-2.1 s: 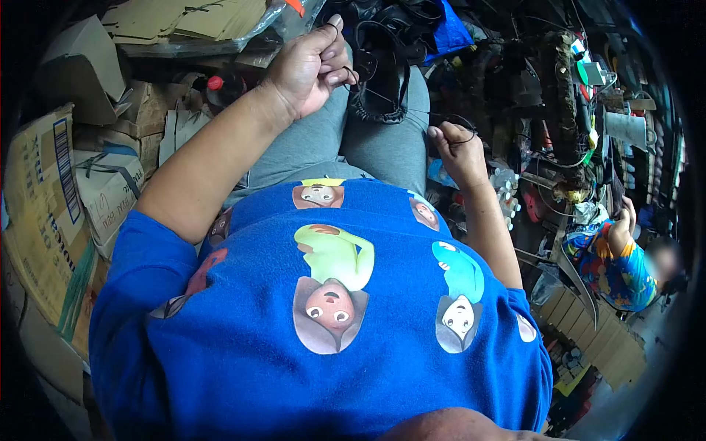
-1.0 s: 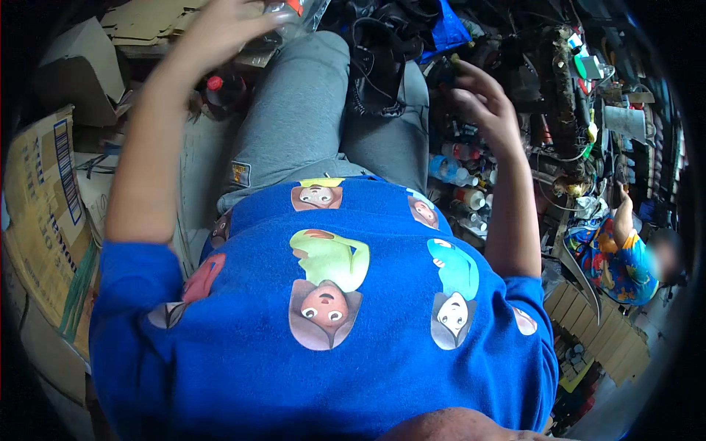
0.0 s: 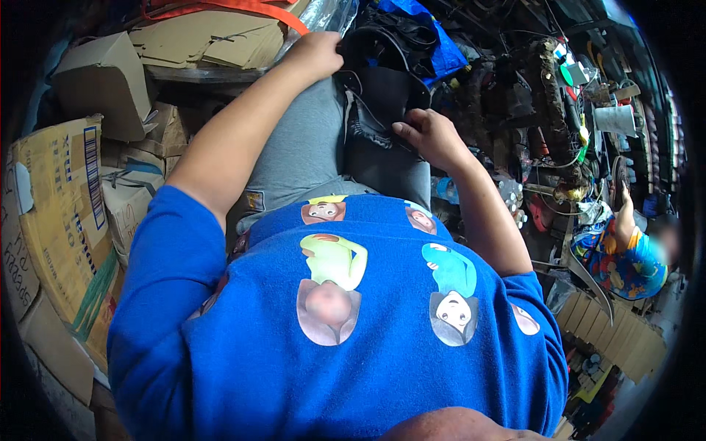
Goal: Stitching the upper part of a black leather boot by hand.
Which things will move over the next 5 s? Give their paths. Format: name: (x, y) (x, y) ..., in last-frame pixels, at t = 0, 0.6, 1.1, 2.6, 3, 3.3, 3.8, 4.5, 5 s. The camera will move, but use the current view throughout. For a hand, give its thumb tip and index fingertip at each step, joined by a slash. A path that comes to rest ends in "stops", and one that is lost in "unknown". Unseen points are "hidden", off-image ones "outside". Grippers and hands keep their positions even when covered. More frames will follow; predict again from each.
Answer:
black leather boot: (379, 88) (389, 96) (386, 97) (382, 109) (385, 109) (388, 110) (385, 108) (391, 98) (391, 98)
black stitching thread: (370, 114) (392, 126) (413, 140) (400, 133) (404, 135) (407, 136) (404, 136) (390, 132) (393, 132)
left hand: (337, 55)/(337, 42) (408, 112)/(414, 102) (408, 127)/(401, 112) (396, 123)/(407, 124) (403, 126)/(411, 127) (404, 130)/(412, 129) (396, 134)/(408, 130) (356, 133)/(365, 129) (372, 128)/(388, 128)
right hand: (393, 129)/(400, 127) (408, 123)/(420, 111) (433, 157)/(442, 171) (422, 149)/(413, 134) (428, 151)/(420, 140) (433, 146)/(422, 134) (412, 144)/(410, 136) (417, 157)/(407, 141) (425, 149)/(409, 135)

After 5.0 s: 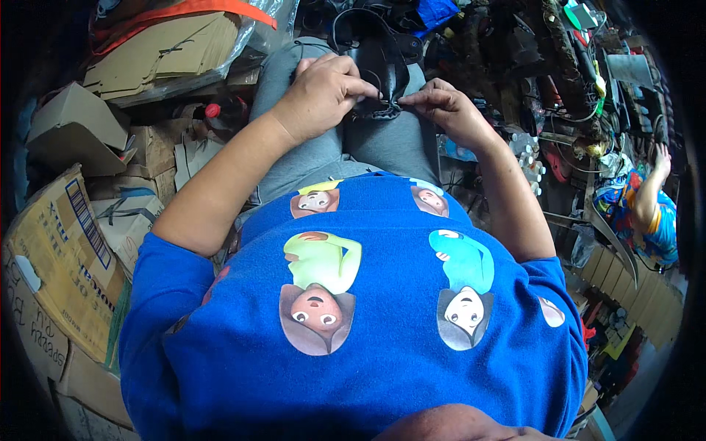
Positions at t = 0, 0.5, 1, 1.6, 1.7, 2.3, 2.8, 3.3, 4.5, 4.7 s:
black stitching thread: (383, 99) (382, 99) (384, 100) (382, 100) (382, 100) (393, 101) (411, 102) (392, 94) (393, 103) (390, 99)
left hand: (358, 100)/(375, 97) (349, 96)/(367, 93) (360, 92)/(369, 90) (353, 102)/(364, 94) (353, 98)/(362, 90) (363, 98)/(366, 92) (371, 100)/(375, 97) (364, 101)/(371, 99) (134, 112)/(132, 105) (285, 89)/(296, 65)
right hand: (423, 113)/(403, 99) (415, 108)/(400, 101) (414, 110)/(397, 100) (408, 112)/(398, 98) (405, 110)/(396, 98) (408, 106)/(410, 103) (441, 113)/(445, 109) (417, 105)/(411, 100) (520, 162)/(518, 153) (469, 128)/(464, 116)

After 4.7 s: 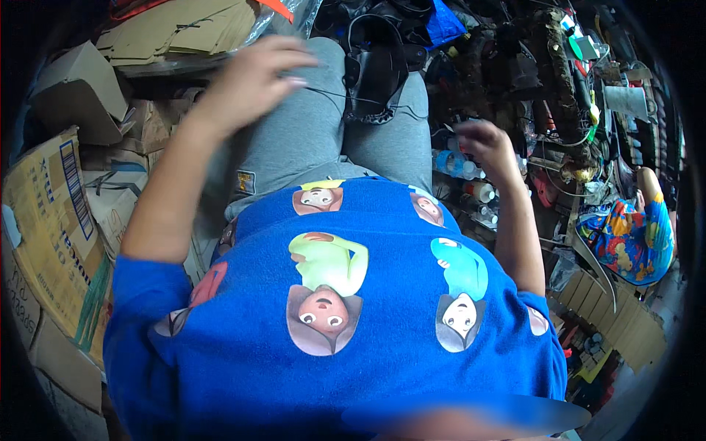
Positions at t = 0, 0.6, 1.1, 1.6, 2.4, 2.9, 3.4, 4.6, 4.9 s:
left hand: (294, 81)/(309, 60) (385, 106)/(390, 96) (376, 105)/(394, 107) (378, 103)/(391, 96) (375, 101)/(395, 107) (373, 101)/(395, 108) (370, 101)/(396, 108) (298, 21)/(299, 23) (254, 31)/(262, 39)
right hand: (463, 144)/(460, 132) (411, 115)/(405, 106) (411, 125)/(401, 115) (410, 116)/(397, 111) (415, 122)/(401, 112) (414, 129)/(397, 113) (418, 130)/(396, 113) (430, 132)/(437, 135) (460, 138)/(450, 136)

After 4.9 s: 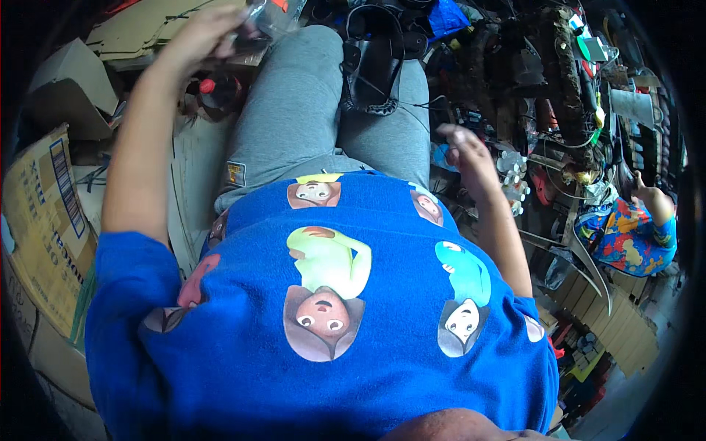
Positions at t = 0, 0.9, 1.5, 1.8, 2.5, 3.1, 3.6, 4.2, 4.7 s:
black leather boot: (374, 62) (375, 61) (371, 75) (375, 76) (372, 71) (378, 61) stops
black stitching thread: (388, 98) (404, 113) (360, 101) (367, 102) (371, 101) (354, 93) (335, 72) (386, 96) (386, 96)
left hand: (246, 20)/(254, 28) (397, 86)/(402, 57) (391, 84)/(396, 74) (394, 88)/(405, 86) (386, 85)/(404, 78) (318, 42)/(327, 32) outside (353, 88)/(368, 84) (351, 87)/(366, 86)
right hand: (459, 133)/(449, 130) (421, 123)/(433, 131) (426, 114)/(412, 98) (425, 117)/(413, 101) (407, 105)/(405, 96) (413, 124)/(399, 104) (414, 123)/(400, 105) (427, 111)/(404, 98) (427, 112)/(403, 98)

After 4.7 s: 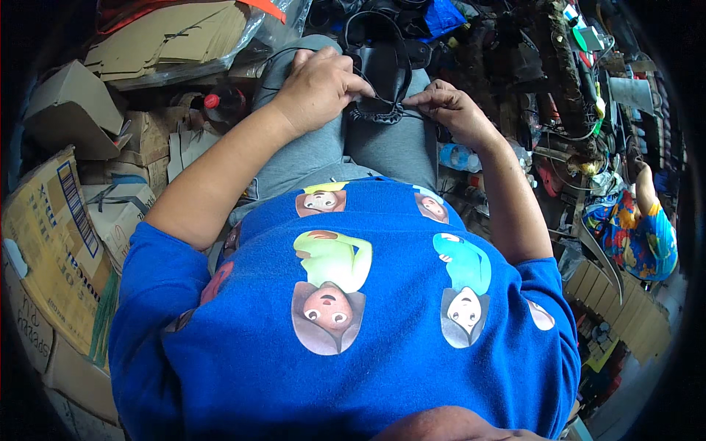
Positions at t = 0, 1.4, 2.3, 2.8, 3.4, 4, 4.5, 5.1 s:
black leather boot: (378, 68) (381, 68) (378, 66) (378, 64) (381, 64) (375, 51) (375, 51) (375, 69)
black stitching thread: (388, 101) (392, 106) (413, 113) (415, 102) (394, 99) (433, 76) (395, 98) (401, 97)
left hand: (353, 96)/(368, 93) (378, 104)/(376, 95) (373, 104)/(377, 102) (371, 104)/(377, 101) (363, 103)/(371, 99) (408, 122)/(401, 130) (210, 98)/(211, 84) (384, 97)/(386, 84)
right hand: (430, 115)/(405, 103) (403, 110)/(405, 105) (442, 134)/(444, 134) (450, 95)/(456, 95) (415, 107)/(412, 104) (472, 57)/(454, 59) (503, 148)/(500, 142) (418, 97)/(412, 91)

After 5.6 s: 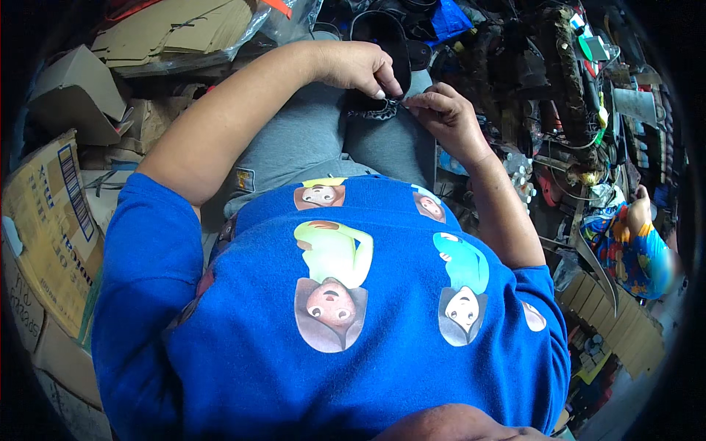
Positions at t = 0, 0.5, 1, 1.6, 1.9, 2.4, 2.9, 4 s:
left hand: (380, 99)/(397, 95) (379, 94)/(399, 85) (321, 73)/(327, 60) (270, 27)/(279, 40) (233, 48)/(244, 21) (365, 121)/(368, 108) (405, 85)/(404, 71) (395, 92)/(405, 87)
right hand: (415, 114)/(407, 103) (412, 108)/(400, 103) (539, 112)/(521, 102) (457, 130)/(455, 140) (472, 90)/(476, 68) (392, 90)/(404, 81) (402, 113)/(415, 120) (429, 118)/(418, 105)

